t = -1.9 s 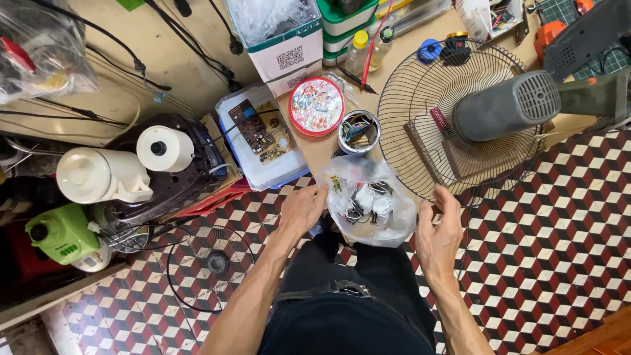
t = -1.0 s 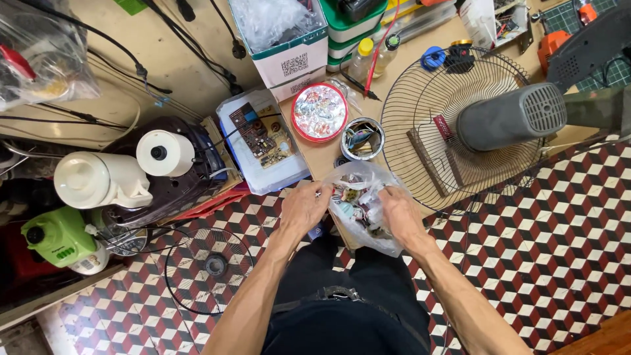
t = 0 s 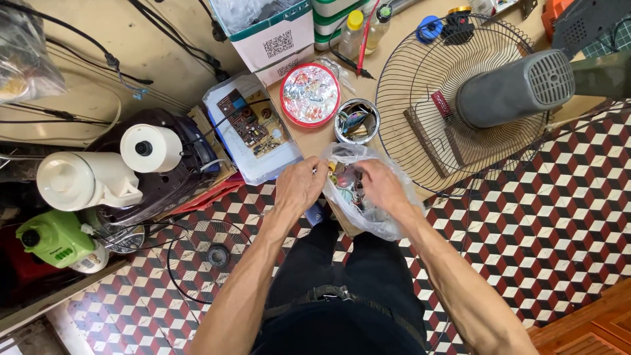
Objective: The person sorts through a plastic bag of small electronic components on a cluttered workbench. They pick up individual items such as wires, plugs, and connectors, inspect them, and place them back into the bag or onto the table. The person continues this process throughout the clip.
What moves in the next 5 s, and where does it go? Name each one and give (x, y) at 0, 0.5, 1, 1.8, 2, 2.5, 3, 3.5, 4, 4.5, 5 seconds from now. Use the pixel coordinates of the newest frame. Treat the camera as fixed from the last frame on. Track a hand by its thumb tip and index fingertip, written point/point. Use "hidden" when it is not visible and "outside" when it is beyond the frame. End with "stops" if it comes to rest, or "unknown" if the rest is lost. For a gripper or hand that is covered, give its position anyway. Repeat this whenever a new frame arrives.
clear plastic bag of electronic components: (365, 192) (368, 191) (377, 192) (368, 190) (368, 192) (367, 195) (368, 197) (370, 196) (361, 195) (348, 191) (348, 191)
light blue switch with white wires: hidden hidden hidden hidden hidden hidden hidden hidden (284, 191) (242, 209) (150, 206)
left hand: (325, 162)/(319, 172) (322, 159)/(316, 172) (327, 159)/(319, 171) (329, 162)/(321, 174) (323, 166)/(318, 177) (323, 170)/(317, 182) (319, 173)/(314, 181) (327, 170)/(320, 183) (292, 164)/(300, 182) (246, 172)/(273, 176) (142, 168)/(166, 164)
right hand: (365, 176)/(356, 165) (365, 172)/(369, 162) (347, 170)/(348, 156) (371, 192)/(378, 187) (368, 198)/(375, 192) (373, 206)/(379, 201) (376, 202)/(383, 199) (375, 203)/(363, 184) (367, 173)/(369, 156) (344, 178)/(335, 176) (365, 165)/(358, 172)

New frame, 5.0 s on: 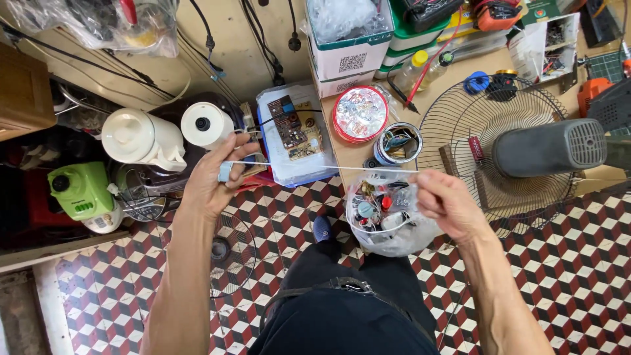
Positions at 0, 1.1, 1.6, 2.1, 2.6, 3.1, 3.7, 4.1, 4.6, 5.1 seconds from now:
light blue switch with white wires: (226, 172) (306, 183) (314, 191) (386, 252) (406, 207) (490, 245) outside outside outside outside
left hand: (228, 136)/(244, 139) (293, 153)/(311, 155) (312, 157)/(330, 156) (416, 231)/(412, 235) (434, 233)/(424, 248) (553, 215)/(551, 225) outside outside outside outside
right hand: (423, 177)/(414, 183) (502, 155)/(486, 139) (509, 156)/(493, 139) (416, 206)/(393, 206) (435, 210)/(417, 211) (610, 270)/(574, 259) outside outside outside outside

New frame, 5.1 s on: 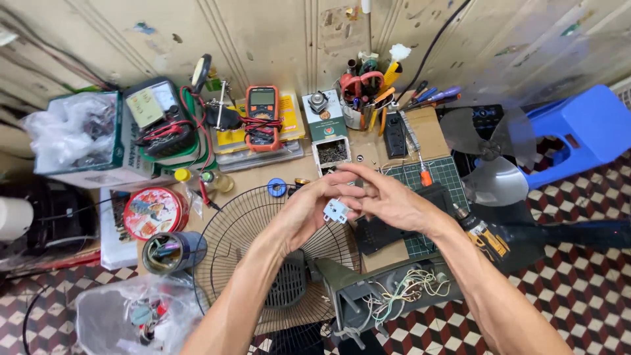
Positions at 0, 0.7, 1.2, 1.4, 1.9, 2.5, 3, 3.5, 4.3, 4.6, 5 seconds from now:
clear plastic bag of electronic components: (140, 314) (140, 314) (140, 314) (140, 314) (137, 354) outside outside outside outside outside outside
light blue switch with white wires: (335, 211) outside outside outside outside outside outside outside outside stops
left hand: (336, 184)/(353, 175) outside outside outside outside outside outside outside outside outside outside
right hand: (357, 201)/(339, 168) (226, 253)/(221, 231) outside outside outside outside outside outside outside (119, 352)/(129, 345) outside/(128, 345)

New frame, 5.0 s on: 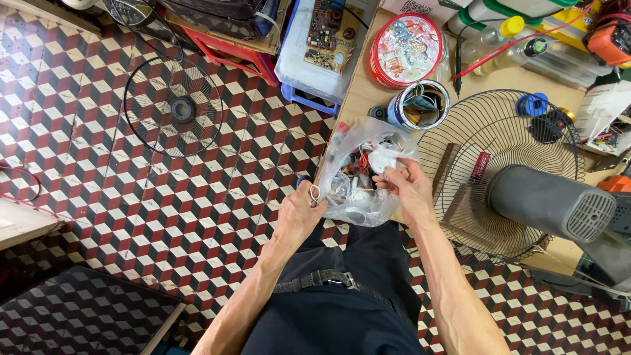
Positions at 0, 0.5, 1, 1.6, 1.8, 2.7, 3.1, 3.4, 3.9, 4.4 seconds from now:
light blue switch with white wires: (314, 194) (315, 193) (312, 188) (334, 183) (332, 187) (301, 191) (300, 192) (303, 193) (309, 190) (329, 217)
small white plastic packet: (383, 161) (361, 180) (358, 178) (362, 180) (363, 185) (324, 187) (323, 189) (325, 191) (328, 196) (349, 223)
left hand: (323, 201)/(313, 195) (327, 200)/(314, 196) (328, 181)/(314, 191) (359, 191)/(353, 171) (354, 189)/(350, 176) (313, 185)/(314, 181) (315, 186)/(318, 185) (317, 187)/(318, 189) (320, 190)/(322, 191) (345, 215)/(340, 218)
right hand: (388, 169)/(392, 156) (369, 185)/(386, 155) (370, 190)/(375, 178) (385, 190)/(374, 181) (394, 182)/(384, 173) (351, 182)/(363, 180) (353, 190)/(366, 183) (385, 189)/(388, 181) (370, 200)/(371, 192) (361, 209)/(363, 205)

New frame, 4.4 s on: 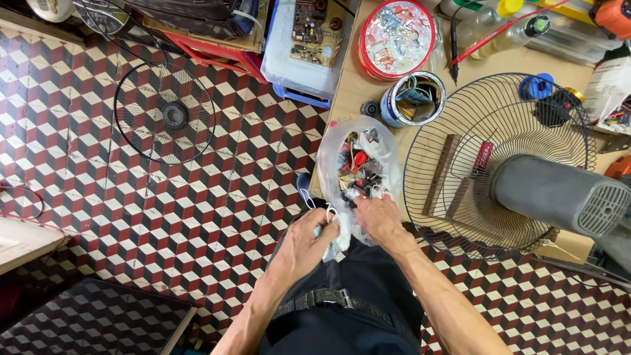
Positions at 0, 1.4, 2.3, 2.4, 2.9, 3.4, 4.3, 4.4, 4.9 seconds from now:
light blue switch with white wires: (319, 227) (303, 203) (305, 205) (306, 205) (309, 210) (304, 211) (333, 218) hidden hidden
small white plastic packet: (340, 233) (335, 225) (343, 235) (344, 236) (349, 243) (339, 238) (376, 249) (377, 243) (375, 238)
left hand: (336, 225)/(331, 227) (332, 220)/(325, 216) (335, 236)/(333, 226) (337, 236)/(334, 227) (344, 240)/(338, 234) (333, 237)/(332, 229) (371, 244)/(367, 237) (371, 240)/(365, 233) (368, 234)/(364, 226)
right hand: (358, 211)/(360, 206) (346, 188)/(351, 192) (384, 190)/(389, 183) (372, 199)/(378, 195) (365, 206)/(380, 209) (393, 173)/(388, 172) (389, 199)/(401, 178) (390, 196)/(396, 179) (391, 174)/(393, 164)

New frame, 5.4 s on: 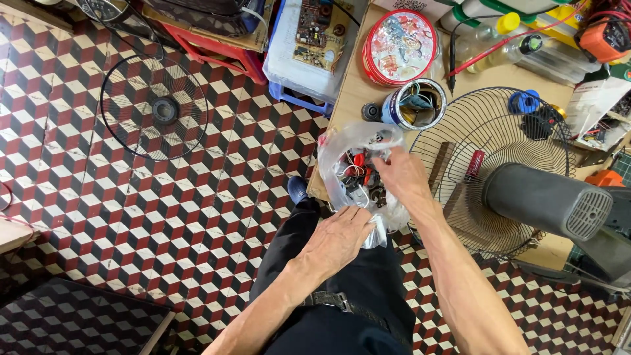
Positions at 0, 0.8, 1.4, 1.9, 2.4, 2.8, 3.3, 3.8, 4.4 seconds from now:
clear plastic bag of electronic components: (362, 176) (354, 169) (352, 164) (353, 162) (359, 166) (361, 161) (360, 160) (359, 160) (354, 161)
small white plastic packet: (376, 232) (372, 216) (364, 207) (363, 208) (352, 201) (359, 200) (357, 194) (341, 188) (338, 188)
left hand: (371, 228)/(365, 220) (367, 212)/(363, 203) (358, 203)/(353, 197) (356, 206)/(351, 199) (345, 198)/(339, 192) (350, 199)/(344, 193) (350, 194)/(345, 186) (335, 186)/(327, 181) (332, 189)/(323, 185)
right hand: (378, 162)/(381, 161) (371, 145)/(368, 126) (385, 187)/(370, 172) (340, 143)/(363, 141) (373, 151)/(384, 147) (351, 149)/(340, 137) (360, 146)/(352, 143) (353, 136)/(348, 118) (350, 163)/(354, 145)

